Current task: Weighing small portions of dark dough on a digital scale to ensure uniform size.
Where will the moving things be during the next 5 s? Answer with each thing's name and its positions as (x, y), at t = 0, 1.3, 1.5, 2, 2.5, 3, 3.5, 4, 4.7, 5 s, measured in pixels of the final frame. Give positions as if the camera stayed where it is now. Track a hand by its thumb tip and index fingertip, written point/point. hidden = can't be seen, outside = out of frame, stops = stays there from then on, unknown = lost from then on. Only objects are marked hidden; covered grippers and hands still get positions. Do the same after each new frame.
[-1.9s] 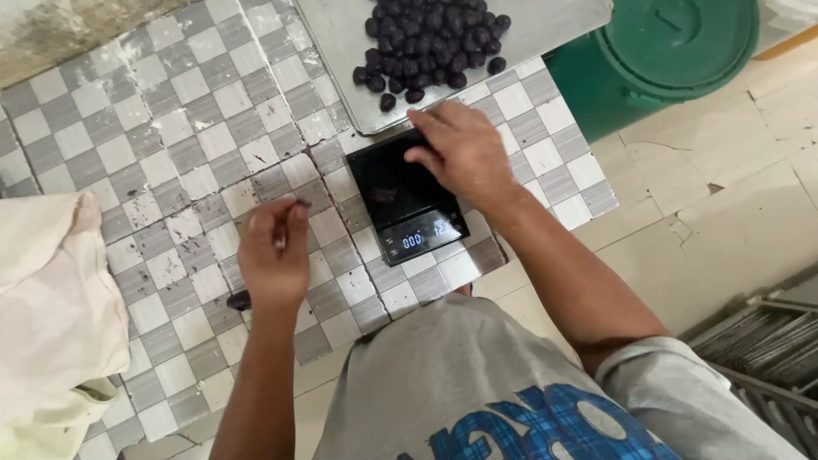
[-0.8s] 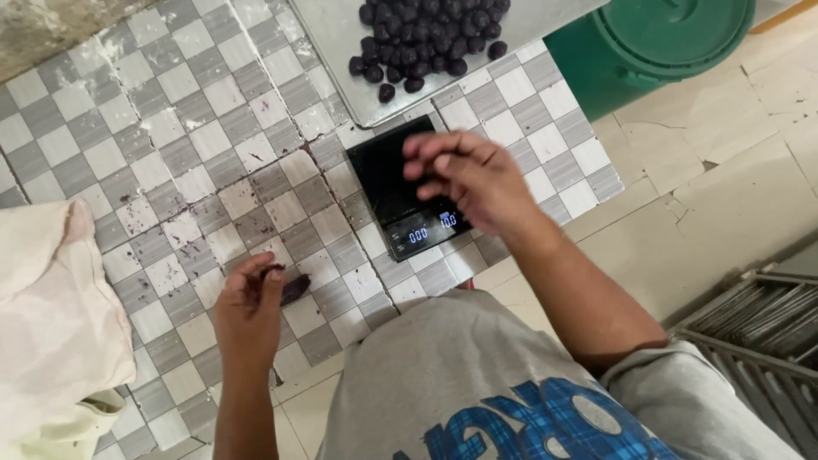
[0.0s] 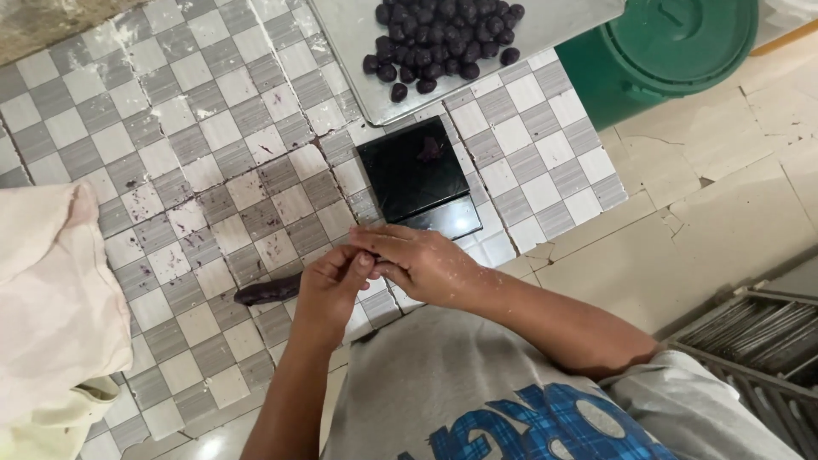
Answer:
small dark dough portion: (376, 259) hidden hidden (486, 147) (365, 212) hidden hidden hidden (378, 267) (444, 157)
left hand: (368, 253)/(376, 258) (377, 269)/(381, 277) (388, 275)/(382, 281) (298, 298)/(305, 284) (321, 281)/(333, 281) (347, 277)/(353, 286) (309, 283)/(322, 286) (329, 280)/(345, 289) (364, 266)/(373, 292) (300, 289)/(301, 277)
right hand: (372, 265)/(350, 235) (373, 297)/(370, 270) (375, 291)/(378, 268) (462, 141)/(450, 138) (361, 223)/(362, 200) (347, 299)/(347, 272) (469, 142)/(452, 149) (432, 164)/(424, 147) (382, 273)/(373, 259) (461, 168)/(442, 163)

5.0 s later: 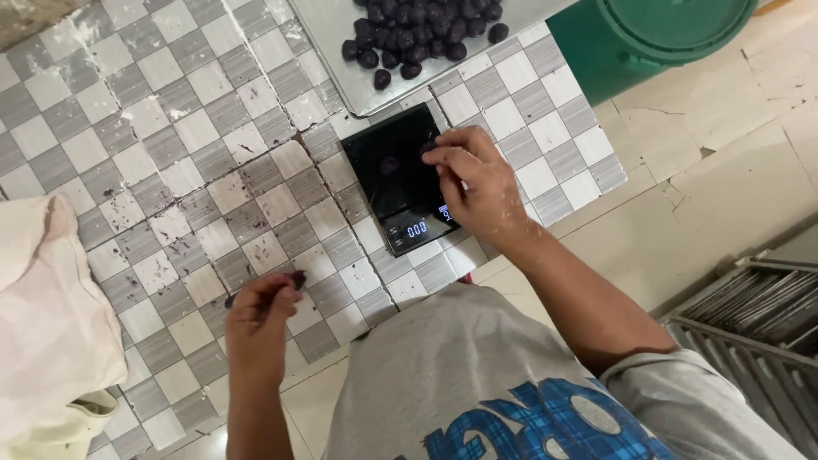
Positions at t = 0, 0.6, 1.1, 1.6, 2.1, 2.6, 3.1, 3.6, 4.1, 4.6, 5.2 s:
dark purple dough log: (262, 290) (262, 290) (262, 290) (262, 290) (262, 290) (262, 290) (262, 290) (262, 290) (262, 290) (271, 296) (287, 314)
small dark dough portion: (429, 149) hidden hidden (386, 174) hidden hidden hidden (519, 50) hidden hidden hidden
small dark dough portion: (390, 165) (390, 165) (390, 165) (390, 165) (390, 165) (390, 165) (390, 165) (390, 165) (397, 186) (400, 167) (402, 150)
tiny dark dough scrap: hidden hidden hidden (304, 278) (293, 276) (277, 272) stops
left hand: (289, 293)/(289, 281) (287, 301)/(293, 297) (330, 280)/(346, 290) (303, 289)/(304, 278) (277, 294)/(275, 277) (192, 358)/(200, 261) (305, 235)/(376, 173) (405, 187)/(370, 169) (381, 191)/(372, 195) (303, 304)/(270, 275) (308, 303)/(299, 291)
right hand: (448, 161)/(427, 157) (367, 194)/(357, 196) (345, 285)/(331, 272) (379, 185)/(383, 163) (422, 169)/(420, 161) (291, 285)/(338, 233) (375, 315)/(365, 205) (501, 60)/outside (376, 204)/(368, 187) (363, 215)/(349, 177) (298, 304)/(295, 291)

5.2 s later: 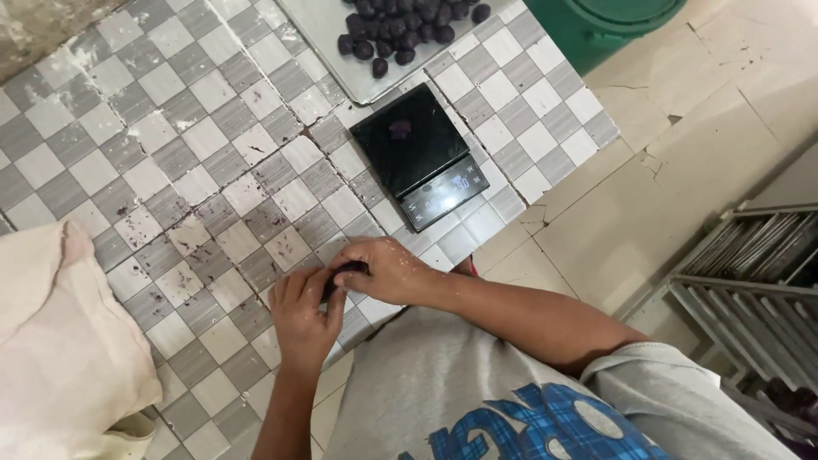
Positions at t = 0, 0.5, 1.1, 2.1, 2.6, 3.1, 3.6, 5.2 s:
dark purple dough log: (335, 279) (334, 272) (361, 261) (456, 175) stops
left hand: (342, 283)/(332, 271) (342, 274)/(331, 265) (364, 276)/(354, 273) (368, 255)/(389, 262) (357, 266)/(355, 250) (394, 248)/(397, 238) (382, 258)/(386, 267) (362, 215)/(393, 154)
right hand: (335, 281)/(330, 269) (454, 139)/(448, 110) (449, 123)/(442, 103) (378, 266)/(357, 244) (408, 146)/(401, 117) (405, 248)/(383, 223) (398, 253)/(389, 241) (379, 355)/(327, 314)

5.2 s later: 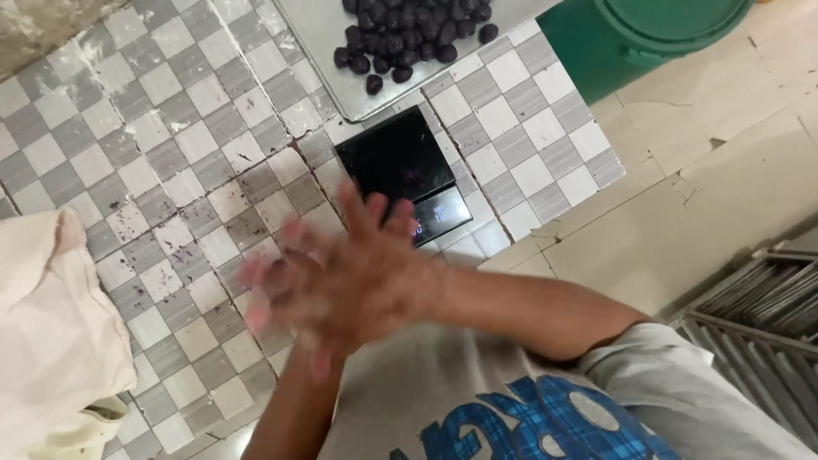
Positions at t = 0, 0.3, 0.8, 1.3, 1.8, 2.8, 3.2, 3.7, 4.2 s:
dark purple dough log: (318, 302) (318, 302) (318, 302) (318, 302) (318, 302) (300, 259) (283, 309) (311, 278) (320, 286)
small dark dough portion: (410, 176) (410, 176) (410, 176) (375, 244) (380, 224) (388, 192) (369, 233) (382, 196) (394, 158)
left hand: (294, 272)/(336, 209) (299, 255)/(361, 184) (322, 269)/(298, 224) (368, 258)/(363, 245) (278, 274)/(268, 265) (319, 246)/(281, 210) (357, 248)/(350, 235) (327, 267)/(312, 257) (326, 294)/(315, 278)
right hand: (312, 399)/(251, 364) (366, 327)/(306, 243) (405, 98)/(418, 33) (365, 255)/(365, 231) (380, 207)/(382, 177) (413, 193)/(414, 161) (368, 239)/(365, 220) (382, 213)/(375, 190) (315, 301)/(311, 265)

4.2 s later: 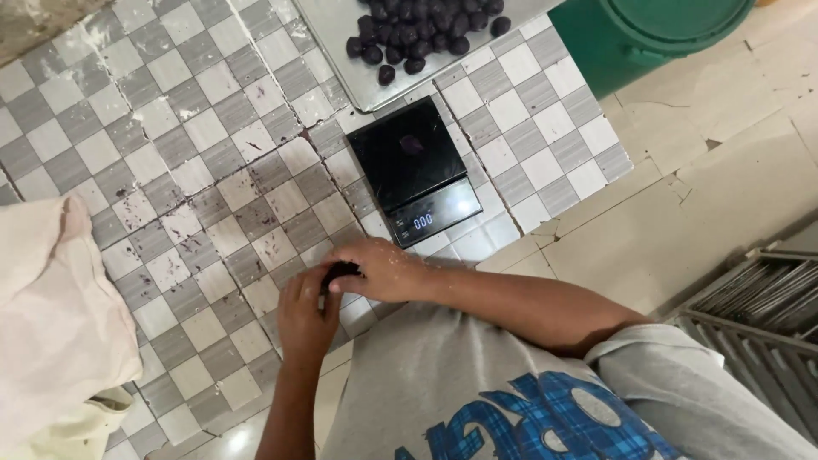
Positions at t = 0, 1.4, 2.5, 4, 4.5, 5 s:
dark purple dough log: (332, 276) hidden hidden (308, 275) stops
small dark dough portion: hidden (364, 273) (348, 254) hidden hidden (324, 250)
left hand: (336, 285)/(326, 269) (351, 271)/(345, 269) (334, 272)/(324, 264) (362, 278)/(366, 282) (312, 300)/(288, 277) (307, 292)/(312, 294)
right hand: (328, 290)/(323, 254) (350, 286)/(334, 259) (357, 252)/(334, 231) (360, 304)/(346, 265) (403, 179)/(415, 139) (321, 252)/(334, 238)

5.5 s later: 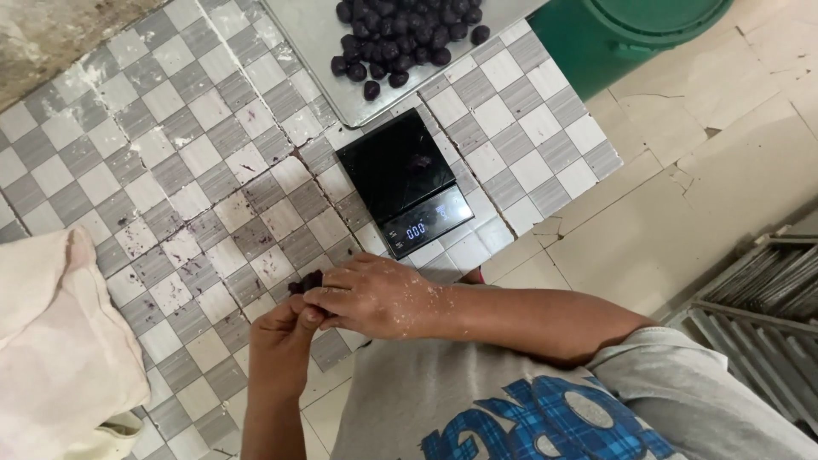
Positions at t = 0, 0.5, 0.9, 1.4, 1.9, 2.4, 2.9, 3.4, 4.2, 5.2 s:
dark purple dough log: (307, 282) (307, 282) (303, 290) (295, 312) (295, 312) (295, 312) (312, 287) (308, 291) (298, 295) (298, 295)
small dark dough portion: (419, 161) (419, 161) (419, 161) (419, 161) (431, 163) (444, 165) (467, 157) (421, 197) (479, 173) (453, 129)
small dark dough portion: (320, 310) (318, 295) (332, 305) (348, 316) (363, 326) (394, 174) (394, 174) (394, 174) (394, 174) hidden
left hand: (317, 306)/(327, 316) (289, 302)/(302, 304) (319, 323)/(282, 294) (303, 296)/(311, 221) (317, 275)/(365, 265) (348, 214)/(332, 188) (308, 282)/(292, 276) (327, 290)/(314, 273) (393, 210)/(382, 162) (393, 179)/(390, 152)
right hand: (319, 318)/(308, 295) (314, 304)/(296, 292) (331, 260)/(350, 298) (299, 382)/(259, 308) (397, 190)/(391, 138) (430, 177)/(430, 155) (468, 141)/(459, 138) (404, 208)/(399, 191) (471, 183)/(473, 155) (458, 129)/(438, 117)

